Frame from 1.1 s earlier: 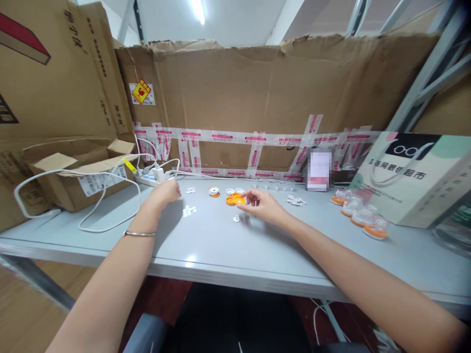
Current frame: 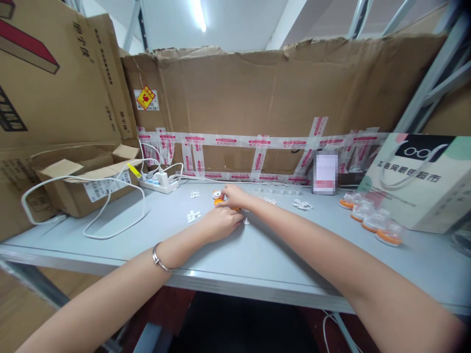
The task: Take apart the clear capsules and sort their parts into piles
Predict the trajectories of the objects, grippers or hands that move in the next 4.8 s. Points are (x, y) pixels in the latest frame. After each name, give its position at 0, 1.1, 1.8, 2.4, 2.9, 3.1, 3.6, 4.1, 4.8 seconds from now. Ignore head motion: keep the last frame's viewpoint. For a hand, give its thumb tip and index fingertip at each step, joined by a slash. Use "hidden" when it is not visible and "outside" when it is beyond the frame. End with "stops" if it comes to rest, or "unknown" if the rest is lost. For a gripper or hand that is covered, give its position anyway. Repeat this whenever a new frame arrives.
orange capsule base: (388, 239) (388, 239) (280, 232) (250, 223) (249, 223) (249, 224) (250, 219) stops
clear capsule dome: (392, 229) (392, 229) (282, 221) (253, 213) stops
left hand: (241, 223)/(245, 222) (242, 223)/(249, 229) (239, 221)/(244, 228) (189, 182)/(193, 184) (191, 193)/(194, 188) (193, 192)/(194, 189) (238, 215)/(242, 209) (259, 230)/(244, 220) (250, 229)/(249, 221)

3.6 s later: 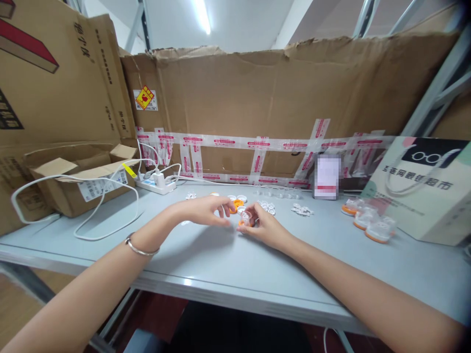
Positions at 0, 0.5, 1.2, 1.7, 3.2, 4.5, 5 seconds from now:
clear capsule dome: (246, 217) (247, 217) (246, 220) (261, 182) (249, 186) (254, 182) (259, 175)
small white perforated insert: hidden hidden hidden hidden hidden (259, 179) (266, 170)
left hand: (231, 221)/(236, 214) (253, 237)/(239, 226) (244, 236)/(243, 227) (244, 237)/(240, 228) (245, 238)/(242, 229) (253, 205)/(251, 185) (257, 174)/(266, 169)
right hand: (239, 229)/(244, 215) (237, 225)/(247, 219) (243, 225)/(238, 219) (258, 182)/(260, 174) (244, 186)/(244, 186) (253, 179)/(253, 190) (258, 172)/(255, 177)

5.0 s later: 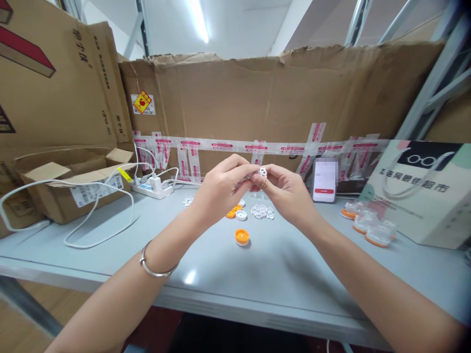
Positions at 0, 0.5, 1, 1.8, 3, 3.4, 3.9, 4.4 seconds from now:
clear capsule dome: (255, 177) (246, 188) (249, 188) (252, 191) (263, 199) (259, 195) (248, 189) (248, 189)
small white perforated insert: (263, 173) (255, 179) (248, 185) (252, 189) (237, 178) (241, 182) (244, 184) (246, 185)
left hand: (253, 177)/(263, 171) (245, 189)/(252, 180) (244, 189)/(254, 180) (247, 192)/(255, 187) (238, 183)/(243, 176) (241, 185)/(244, 178) (242, 187)/(248, 181) (244, 189)/(250, 181)
right hand: (255, 175)/(251, 180) (250, 181)/(238, 183) (255, 182)/(245, 179) (255, 186)/(244, 181) (265, 198)/(259, 201) (259, 193)/(257, 198) (249, 184)/(244, 185) (251, 182)/(243, 184)

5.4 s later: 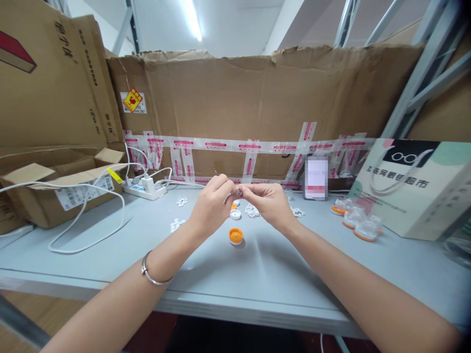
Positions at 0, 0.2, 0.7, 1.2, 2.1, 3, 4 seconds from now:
left hand: (234, 191)/(236, 197) (233, 192)/(235, 198) (233, 195)/(237, 195) (241, 192)/(239, 188) (240, 194)/(240, 188) (241, 201)/(238, 196) (238, 248)/(228, 237)
right hand: (240, 189)/(232, 187) (239, 190)/(231, 188) (240, 189)/(234, 191) (242, 186)/(242, 189) (254, 186)/(251, 194) (282, 205)/(282, 206) (234, 250)/(232, 232)

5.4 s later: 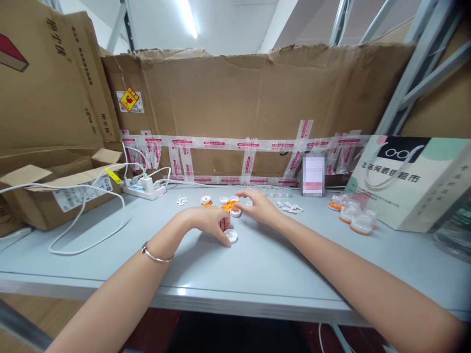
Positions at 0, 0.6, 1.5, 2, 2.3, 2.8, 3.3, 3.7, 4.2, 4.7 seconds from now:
left hand: (229, 247)/(226, 233) (231, 239)/(226, 234) (186, 219)/(182, 220) (220, 230)/(221, 225) (232, 243)/(231, 233) (233, 244)/(231, 234) (233, 242)/(229, 234) (236, 241)/(231, 233) (235, 239)/(232, 232) (234, 232)/(235, 229)
right hand: (235, 204)/(234, 197) (232, 243)/(231, 232) (234, 242)/(237, 233) (232, 231)/(235, 227) (235, 236)/(234, 233) (238, 239)/(237, 235) (242, 238)/(241, 233) (241, 237)/(243, 234) (239, 231)/(239, 227) (239, 238)/(235, 225)

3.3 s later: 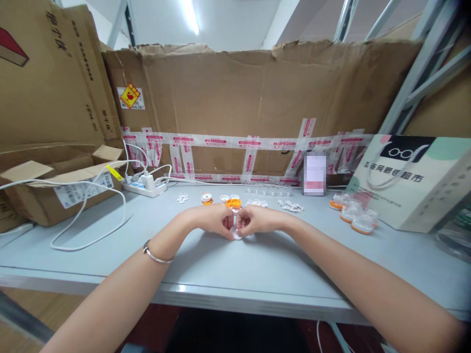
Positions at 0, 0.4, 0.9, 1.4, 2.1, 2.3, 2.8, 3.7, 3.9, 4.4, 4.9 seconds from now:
left hand: (234, 240)/(229, 232) (237, 239)/(232, 231) (235, 237)/(233, 230) (235, 230)/(235, 227) (190, 206)/(190, 206) (177, 210)/(178, 212) (197, 203)/(197, 206) (231, 227)/(230, 230) stops
right hand: (242, 236)/(241, 232) (241, 235)/(243, 232) (239, 229)/(240, 225) (240, 236)/(235, 223) (237, 240)/(236, 227) (237, 240)/(236, 227) (237, 240)/(237, 227) (238, 237)/(235, 228) stops

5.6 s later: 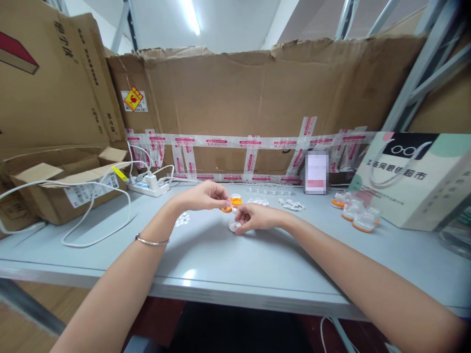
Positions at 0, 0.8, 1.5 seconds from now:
white round capsule disc: (235, 227) (237, 205) (242, 196)
left hand: (230, 206)/(229, 208) (170, 207)/(167, 209) (238, 233)/(239, 230)
right hand: (237, 234)/(237, 224) (238, 211)/(238, 202) (243, 201)/(244, 194)

